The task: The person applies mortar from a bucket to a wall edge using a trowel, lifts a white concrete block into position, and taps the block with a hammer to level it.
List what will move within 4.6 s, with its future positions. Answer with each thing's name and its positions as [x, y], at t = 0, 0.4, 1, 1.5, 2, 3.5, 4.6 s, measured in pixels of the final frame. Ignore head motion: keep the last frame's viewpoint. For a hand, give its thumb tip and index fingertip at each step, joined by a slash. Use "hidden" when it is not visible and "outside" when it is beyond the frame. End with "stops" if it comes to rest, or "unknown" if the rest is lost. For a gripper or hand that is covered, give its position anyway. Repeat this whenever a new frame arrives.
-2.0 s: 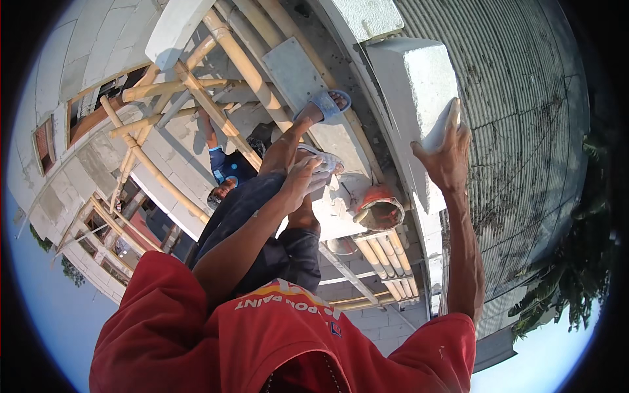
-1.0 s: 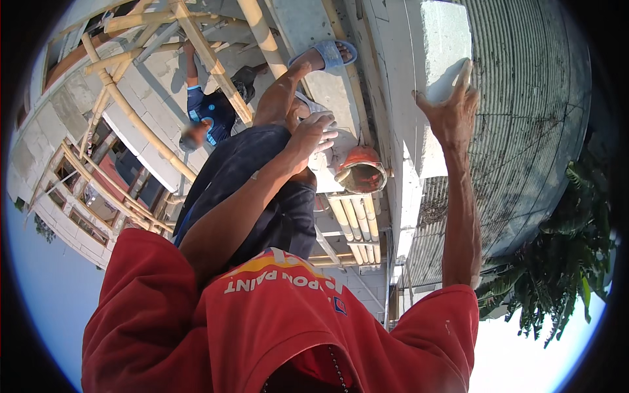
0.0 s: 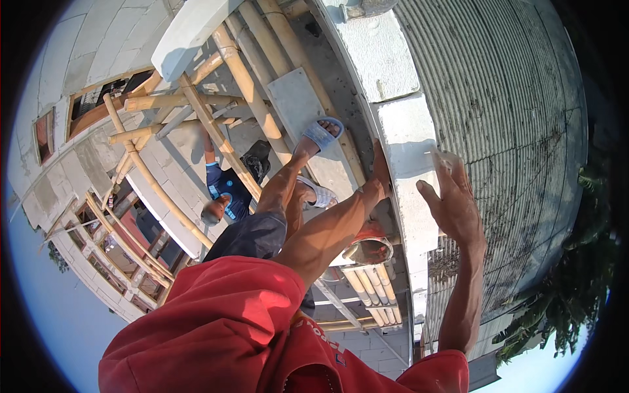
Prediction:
yellow-handled claw hammer: [371, 6] [438, 28] [525, 85] [520, 241] [496, 229] [426, 152] [368, 270]
left hand: [378, 139]/[417, 141] [383, 138]/[408, 142] [374, 157]/[385, 156] [427, 186]/[386, 160] [423, 174]/[387, 151] [419, 175]/[381, 158] [402, 183]/[376, 175]
right hand: [426, 176]/[438, 143] outside [539, 52]/[524, 52] [517, 264]/[515, 246] [482, 266]/[497, 241] [427, 193]/[433, 198] [375, 296]/[361, 302]

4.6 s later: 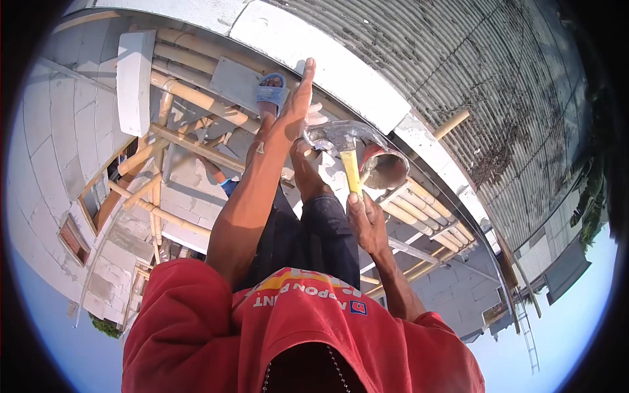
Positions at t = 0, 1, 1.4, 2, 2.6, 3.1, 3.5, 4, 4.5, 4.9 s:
white concrete block: [322, 65] [353, 89] [346, 80] [333, 66] [330, 61] [323, 47] [316, 40] [316, 39] [315, 39] [333, 61]
yellow-handled claw hammer: [352, 175] [382, 154] [372, 141] [313, 156] [314, 118] [259, 116] [226, 73] [231, 67] [224, 93] [349, 174]
left hand: [312, 71]/[306, 85] [366, 72]/[343, 47] [370, 65]/[343, 39] [372, 56]/[342, 33] [377, 57]/[346, 28] [305, 45]/[308, 9] [299, 40]/[308, 4] [301, 41]/[313, 5] [300, 42]/[304, 6] [298, 47]/[305, 15]
right hand: [355, 191]/[352, 209] [385, 154]/[370, 155] [381, 146]/[362, 148] [317, 150]/[313, 144] [322, 117]/[308, 114] [267, 113]/[257, 109] [237, 67]/[227, 66] [237, 62]/[226, 65] [232, 90]/[219, 89] [358, 172]/[344, 163]

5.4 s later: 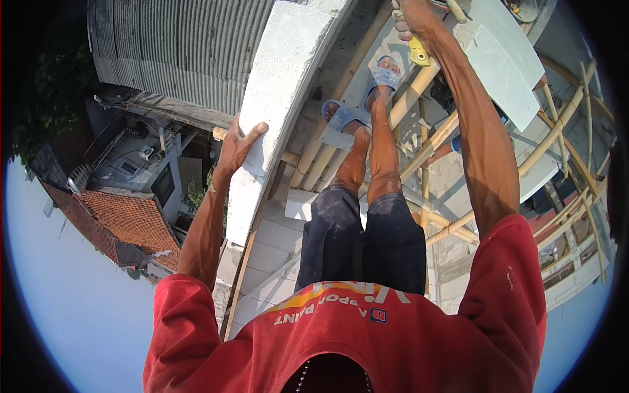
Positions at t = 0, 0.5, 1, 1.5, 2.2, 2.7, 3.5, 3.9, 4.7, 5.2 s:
white concrete block: [278, 79] [281, 78] [287, 82] [288, 91] [288, 97] [287, 95] [269, 96] stops
yellow-handled claw hammer: [413, 25] [363, 31] [386, 51] [318, 142] [309, 146] [308, 149] [347, 140] [448, 16] [407, 33] [397, 132]
left hand: [264, 125]/[249, 113] [258, 128]/[243, 118] [258, 126]/[242, 116] [260, 125]/[241, 115] [261, 125]/[241, 115] [259, 125]/[240, 116] [264, 125]/[249, 116] [265, 123]/[250, 106] [262, 125]/[245, 107] [285, 93]/[252, 63]
right hand: [375, 1]/[383, 22] [347, 22]/[358, 41] [369, 13]/[368, 35] [325, 130]/[319, 144] [304, 138]/[305, 153] [302, 139]/[302, 155] [348, 130]/[341, 147] [442, 6]/[439, 24] [402, 24]/[402, 44] [392, 135]/[391, 149]

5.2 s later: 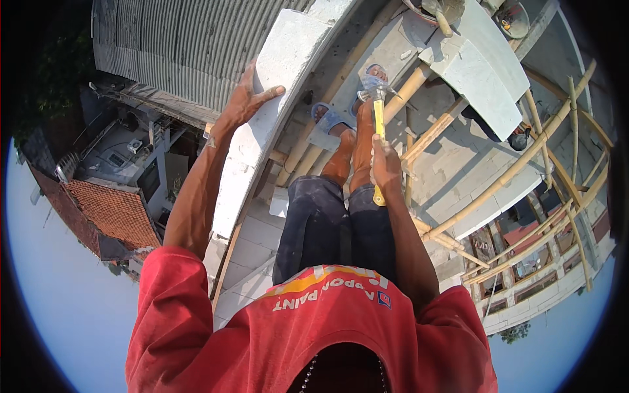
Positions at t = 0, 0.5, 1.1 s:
yellow-handled claw hammer: [379, 134] [311, 87] [288, 114]
left hand: [283, 91]/[255, 62] [262, 141]/[243, 103] [251, 159]/[235, 132]
right hand: [375, 136]/[374, 149] [324, 119]/[338, 113] [304, 140]/[321, 137]

